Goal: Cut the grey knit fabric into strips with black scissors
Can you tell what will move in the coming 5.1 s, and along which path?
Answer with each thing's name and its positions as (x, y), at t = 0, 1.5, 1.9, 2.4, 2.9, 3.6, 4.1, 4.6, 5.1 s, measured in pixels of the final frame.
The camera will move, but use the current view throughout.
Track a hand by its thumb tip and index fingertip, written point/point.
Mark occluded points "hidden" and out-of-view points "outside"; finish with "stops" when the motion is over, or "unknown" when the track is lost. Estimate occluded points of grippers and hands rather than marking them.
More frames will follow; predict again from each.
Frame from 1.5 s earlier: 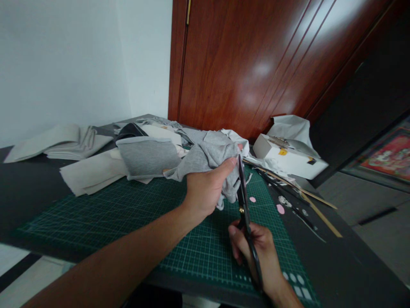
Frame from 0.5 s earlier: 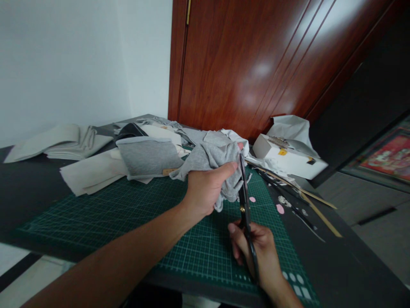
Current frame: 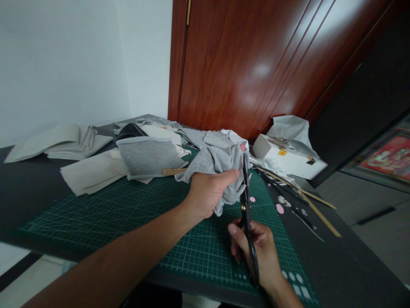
grey knit fabric: (218, 162) hidden (217, 159) (223, 163) (224, 164) (225, 167) stops
right hand: (227, 224)/(228, 236) (224, 227)/(227, 238) (223, 227)/(227, 236) (225, 227)/(228, 234) (225, 228)/(228, 234) (229, 224)/(229, 233) (231, 221)/(230, 236) (231, 219)/(235, 242) (231, 220)/(233, 239)

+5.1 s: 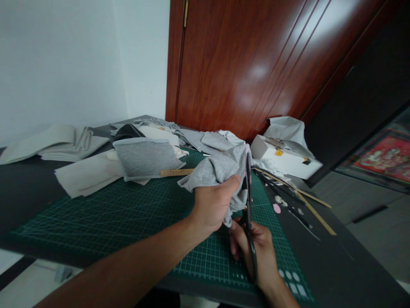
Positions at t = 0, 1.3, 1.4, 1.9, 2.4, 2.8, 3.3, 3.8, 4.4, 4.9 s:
grey knit fabric: (223, 169) (224, 167) (224, 167) (224, 168) (224, 168) (225, 171) (227, 174) (228, 174) (228, 173) (231, 176)
left hand: (243, 175)/(235, 189) (244, 175)/(234, 186) (243, 175)/(233, 186) (243, 175)/(232, 185) (244, 175)/(237, 183) (244, 178)/(239, 191) (246, 182)/(241, 190) (246, 182)/(241, 187) (247, 177)/(242, 177) (234, 174)/(234, 164)

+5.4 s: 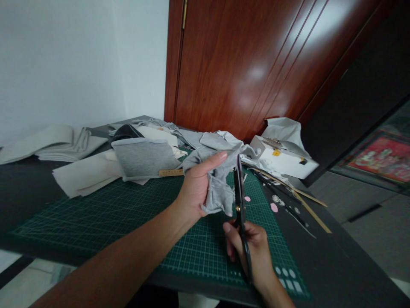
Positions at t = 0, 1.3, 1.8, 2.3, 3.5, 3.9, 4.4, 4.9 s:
grey knit fabric: (220, 173) (224, 160) (239, 132) hidden (231, 142) (230, 142) (234, 147) (235, 147)
black scissors: (241, 216) (238, 220) (248, 185) (241, 183) (239, 187) (240, 187) (247, 186) (249, 185)
left hand: (227, 155)/(231, 155) (233, 141)/(225, 144) (256, 120)/(247, 126) unknown
right hand: (222, 223)/(223, 237) (218, 230)/(223, 243) (232, 192)/(229, 199) (225, 191)/(226, 197) (227, 193)/(224, 200) (229, 194)/(223, 202) (236, 191)/(226, 202) (238, 188)/(230, 206)

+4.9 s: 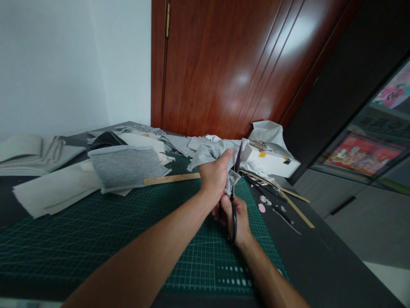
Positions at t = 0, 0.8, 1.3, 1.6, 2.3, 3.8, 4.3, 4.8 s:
grey knit fabric: (217, 153) (218, 154) (218, 153) (218, 154) (218, 153) (220, 160) (216, 163) (212, 159)
left hand: (233, 148)/(225, 148) (232, 148)/(226, 150) (232, 148)/(226, 146) (232, 148)/(228, 147) (233, 147)/(227, 151) (227, 138)/(229, 149) (228, 143)/(228, 151) (222, 146)/(216, 148)
right hand: (221, 194)/(215, 212) (222, 194)/(216, 213) (221, 194)/(217, 212) (221, 194)/(217, 214) (220, 193)/(218, 214) (217, 196)/(215, 210) (215, 198)/(214, 210) (213, 200)/(213, 211)

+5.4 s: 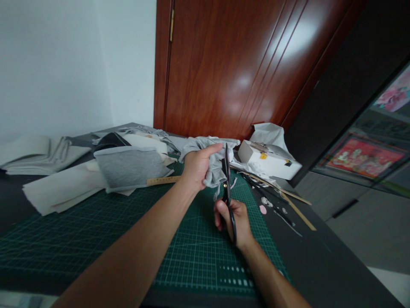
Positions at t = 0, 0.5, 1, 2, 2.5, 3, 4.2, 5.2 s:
grey knit fabric: (213, 160) (213, 164) (216, 151) (218, 155) (217, 155) (216, 154) (217, 155) (214, 162)
left hand: (226, 143)/(221, 148) (228, 149)/(224, 155) (226, 146)/(221, 146) (228, 152)/(227, 147) (228, 152)/(228, 146) (228, 152)/(225, 148) (228, 153)/(228, 149) (220, 149)/(217, 152)
right hand: (214, 200)/(215, 213) (216, 200)/(215, 212) (218, 202)/(213, 210) (224, 197)/(217, 213) (224, 196)/(218, 216) (221, 194)/(219, 216) (218, 195)/(218, 214) (213, 198)/(214, 212)

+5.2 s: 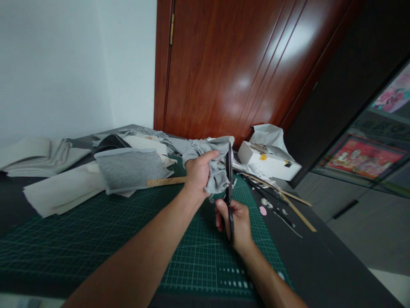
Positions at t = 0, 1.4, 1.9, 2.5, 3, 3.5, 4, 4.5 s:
grey knit fabric: (215, 163) (204, 163) (197, 163) (193, 163) (192, 160) (187, 155) (187, 154) (191, 154)
black scissors: (229, 191) (219, 195) (218, 196) (217, 198) (215, 201) stops
left hand: (220, 151)/(217, 154) (216, 140)/(212, 144) (209, 149)/(205, 143) (201, 140)/(200, 148) (201, 134)/(199, 143) (198, 133)/(199, 138) (198, 133)/(198, 139) (202, 131)/(207, 136)
right hand: (214, 199)/(214, 213) (206, 208)/(211, 220) (205, 209)/(209, 219) (203, 212)/(208, 222) (200, 217)/(209, 223) (199, 221)/(206, 228) stops

